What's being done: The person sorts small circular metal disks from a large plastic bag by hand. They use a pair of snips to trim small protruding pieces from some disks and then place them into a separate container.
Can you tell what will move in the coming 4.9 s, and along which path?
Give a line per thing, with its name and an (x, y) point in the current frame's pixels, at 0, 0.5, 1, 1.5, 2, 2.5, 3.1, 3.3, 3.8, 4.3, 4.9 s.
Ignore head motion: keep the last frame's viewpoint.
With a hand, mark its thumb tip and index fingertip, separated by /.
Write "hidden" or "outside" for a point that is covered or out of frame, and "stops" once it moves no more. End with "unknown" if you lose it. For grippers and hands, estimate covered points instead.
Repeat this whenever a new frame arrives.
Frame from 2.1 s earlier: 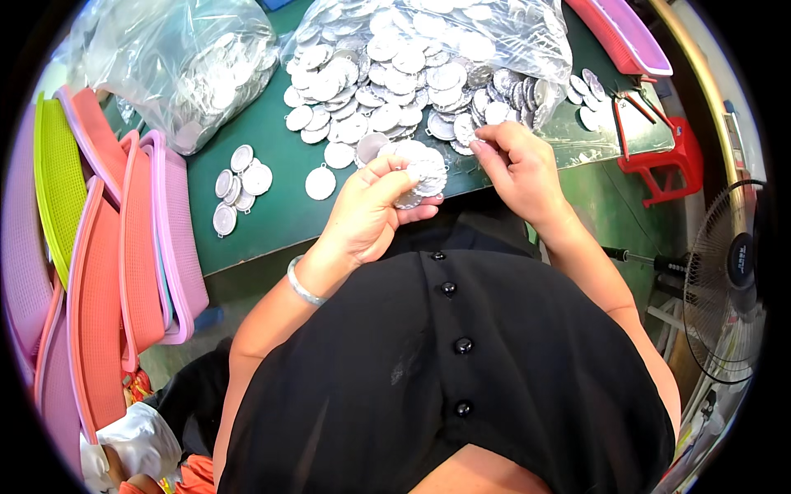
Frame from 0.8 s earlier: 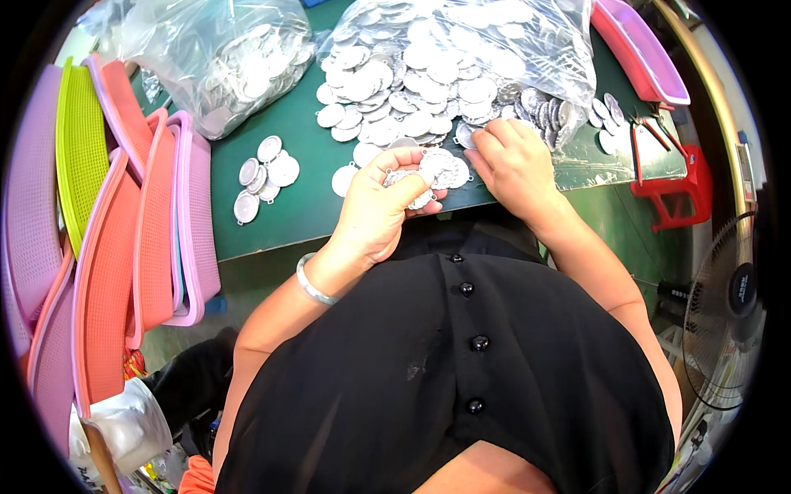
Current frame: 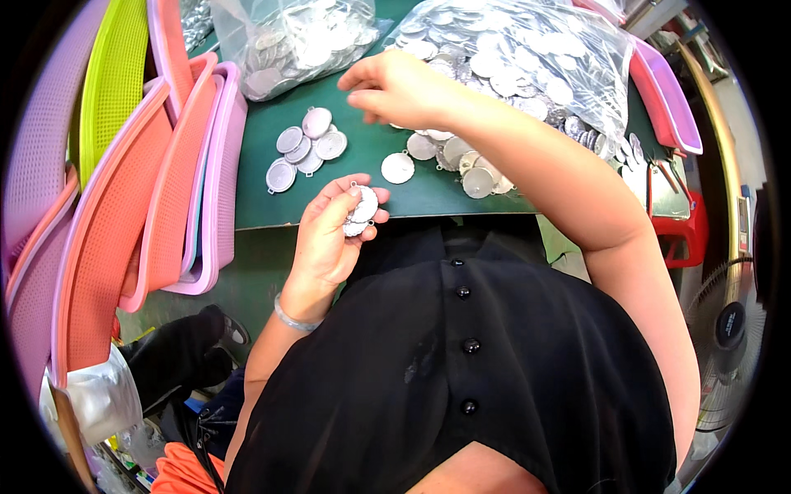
stack of silver metal disks: (360, 210) (353, 204) (354, 199) (352, 199) (357, 202) (383, 186) (420, 168) (419, 166) (417, 167) (407, 173) (452, 196)
silver metal disk: (397, 168) (397, 168) (397, 168) (397, 168) (375, 158) (400, 140) (445, 134) (441, 133) (432, 131) hidden hidden
left hand: (355, 188)/(366, 180) (353, 187)/(363, 169) (356, 181)/(364, 168) (354, 180)/(360, 167) (362, 174)/(366, 161) (387, 151)/(393, 147) (437, 143)/(431, 114) (437, 142)/(427, 117) (430, 138)/(418, 121) (406, 137)/(416, 134) (468, 169)/(473, 162)
right hand: (353, 98)/(347, 91) (418, 166)/(413, 160) (419, 173)/(400, 161) (413, 170)/(400, 156) (388, 151)/(381, 148) (421, 121)/(413, 127) (482, 122)/(466, 106) (507, 143)/(501, 123) (492, 200)/(489, 169) (492, 192)/(494, 170) (504, 180)/(505, 175)

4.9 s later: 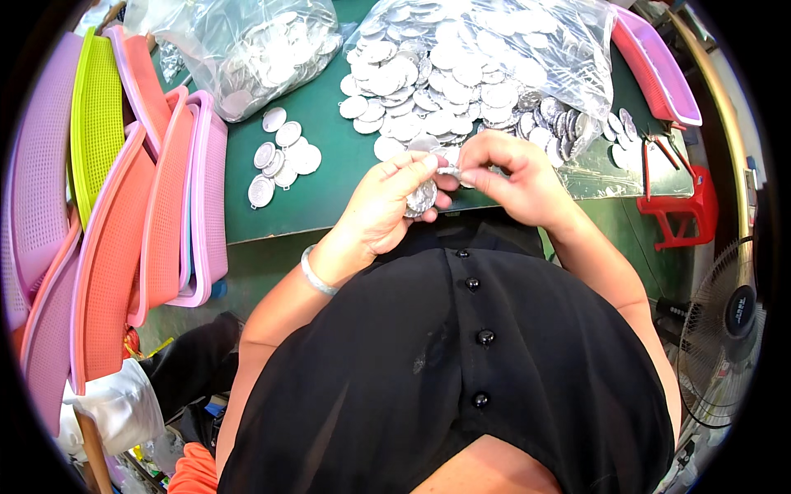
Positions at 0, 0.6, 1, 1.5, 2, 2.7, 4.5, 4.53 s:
stack of silver metal disks: (420, 196) (412, 187) (411, 191) (429, 198) (430, 199) (420, 193) (417, 173) (420, 172)
silver metal disk: (449, 170) (430, 176) hidden hidden hidden hidden hidden hidden
silver metal disk: hidden (458, 163) (463, 155) (460, 159) (452, 163) (425, 182) hidden hidden
left hand: (432, 168)/(441, 159) (427, 179)/(428, 157) (415, 171)/(422, 163) (441, 166)/(449, 167) (442, 168)/(450, 151) (425, 172)/(429, 164) (426, 136)/(429, 128) (428, 135)/(431, 127)
right hand: (470, 175)/(470, 170) (472, 177)/(476, 152) (482, 158)/(484, 157) (485, 152)/(477, 155) (477, 192)/(475, 178) (480, 184)/(483, 166) (473, 106)/(467, 112) (473, 109)/(465, 115)

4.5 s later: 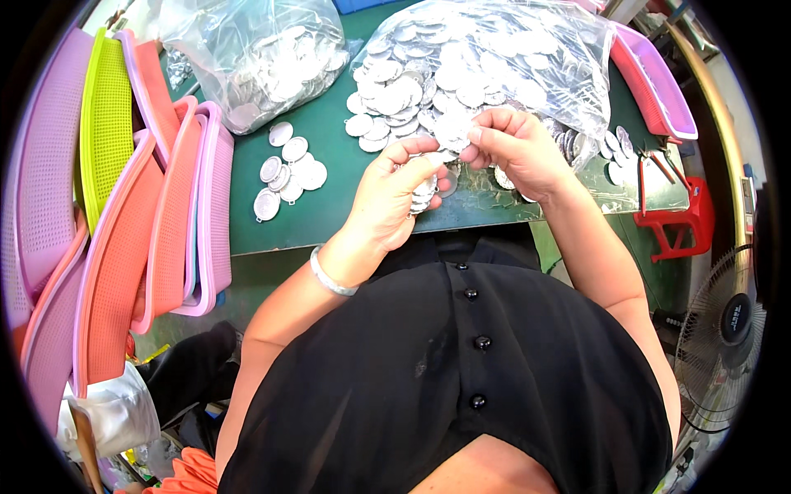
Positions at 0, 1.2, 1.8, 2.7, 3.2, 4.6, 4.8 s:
stack of silver metal disks: (423, 191) (410, 187) (422, 195) outside hidden hidden hidden
silver metal disk: hidden (466, 134) (447, 145) hidden hidden hidden hidden
silver metal disk: hidden hidden hidden (439, 184) (439, 184) (429, 169) (427, 169)
left hand: (431, 155)/(434, 147) (401, 139)/(421, 149) (434, 155)/(441, 149) unknown
right hand: (475, 131)/(467, 136) (487, 126)/(481, 134) (465, 137)/(459, 137) (499, 18)/(486, 14) (527, 82)/(516, 75) (446, 180)/(447, 154) (444, 177)/(446, 158)

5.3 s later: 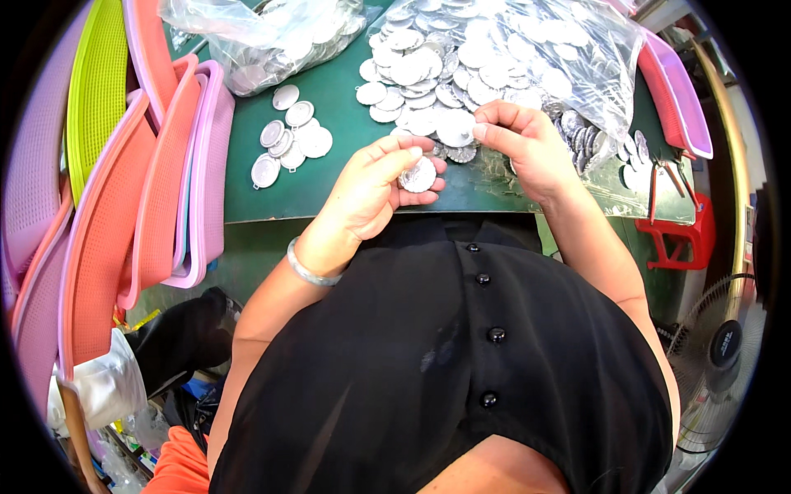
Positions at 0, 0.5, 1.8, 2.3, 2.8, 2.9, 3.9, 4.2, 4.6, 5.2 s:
stack of silver metal disks: (417, 174) (427, 168) (384, 166) (409, 156) (397, 153) (390, 156) (408, 155) (402, 156) (399, 158) (395, 159)
silver metal disk: hidden hidden (430, 119) (446, 102) outside hidden hidden hidden hidden hidden
left hand: (421, 149)/(430, 142) (431, 137)/(443, 134) (389, 146)/(398, 138) (416, 132)/(429, 127) (404, 132)/(414, 128) (396, 134)/(406, 129) (415, 134)/(425, 130) (409, 138)/(419, 133) (405, 140)/(416, 133) (401, 136)/(413, 132)
right hand: (476, 131)/(472, 127) (471, 126)/(466, 129) (442, 127)/(447, 120) (466, 99)/(457, 108) outside outside (478, 101)/(469, 111) (473, 93)/(466, 102) outside (460, 111)/(459, 100)

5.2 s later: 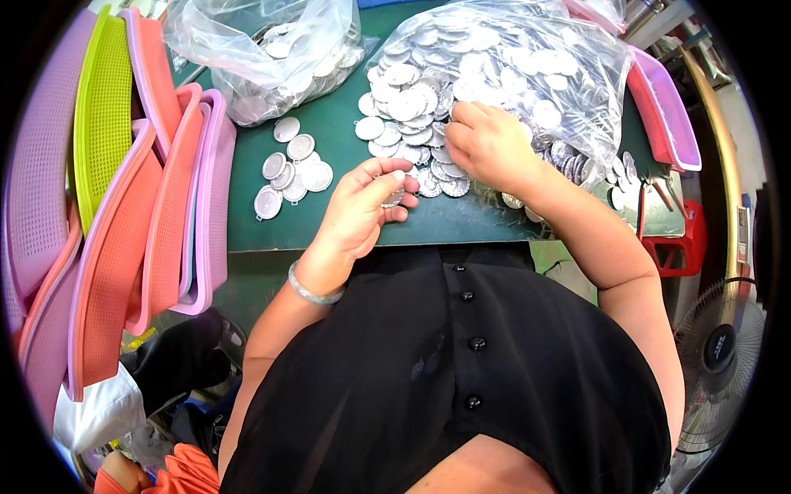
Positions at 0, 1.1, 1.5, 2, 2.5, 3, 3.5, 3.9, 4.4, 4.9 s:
stack of silver metal disks: (393, 194) (412, 186) (433, 195) (421, 195) (414, 199) (418, 212) hidden hidden hidden (413, 214)
silver metal disk: hidden (463, 168) (458, 174) (430, 189) hidden hidden hidden hidden hidden hidden
silver metal disk: hidden hidden hidden (470, 181) (468, 181) (452, 199) (442, 204) (446, 216) (443, 218) (418, 206)
silver metal disk: hidden hidden hidden hidden hidden hidden hidden (468, 194) (473, 201) (461, 210)
left hand: (399, 172)/(410, 167) (413, 177)/(416, 172) (441, 176)/(445, 169) (421, 181)/(427, 173) (419, 188)/(429, 175) (428, 192)/(429, 189) (444, 211)/(431, 190) (441, 219)/(422, 206) (442, 225)/(425, 210) (423, 200)/(426, 187)
right hand: (454, 146)/(453, 135) (475, 175)/(477, 165) (481, 168)/(465, 167) (481, 203)/(491, 186) (480, 191)/(481, 171) (464, 180)/(464, 176) (460, 186)/(460, 178) (492, 220)/(485, 205) (483, 217)/(488, 194) (474, 213)/(476, 203)

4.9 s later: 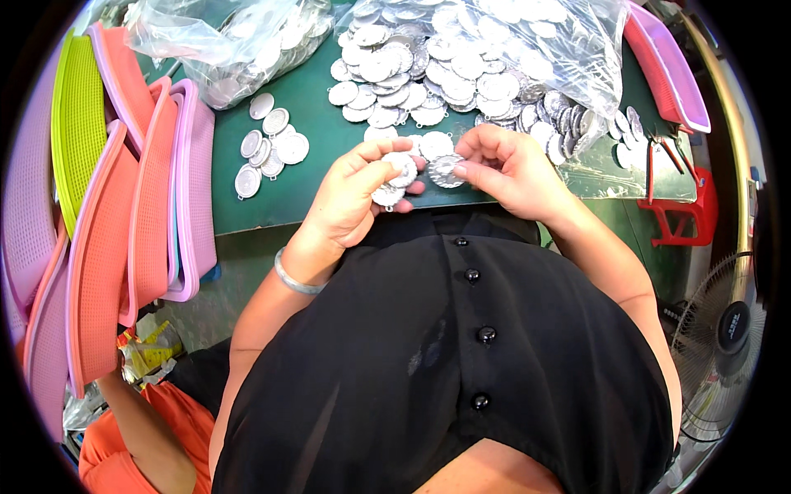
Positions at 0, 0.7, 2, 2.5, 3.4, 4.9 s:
stack of silver metal disks: (393, 178) (381, 189) (361, 196) (360, 191) (339, 194) (405, 165)
silver metal disk: (446, 170) (387, 178) hidden hidden hidden hidden
silver metal disk: hidden (440, 137) (362, 185) hidden hidden hidden
silver metal disk: (435, 146) (435, 146) (413, 148) (371, 174) hidden hidden
silver metal disk: (379, 135) (379, 135) (379, 135) (379, 135) (394, 157) hidden
left hand: (402, 162)/(407, 148) (381, 176)/(395, 154) (360, 165)/(373, 160) (360, 173)/(361, 171) (335, 171)/(344, 155) (407, 145)/(415, 138)
right hand: (460, 172)/(462, 162) (450, 146)/(452, 136) (430, 166)/(425, 147) (405, 148)/(399, 134) (404, 159)/(408, 153) (463, 110)/(460, 101)

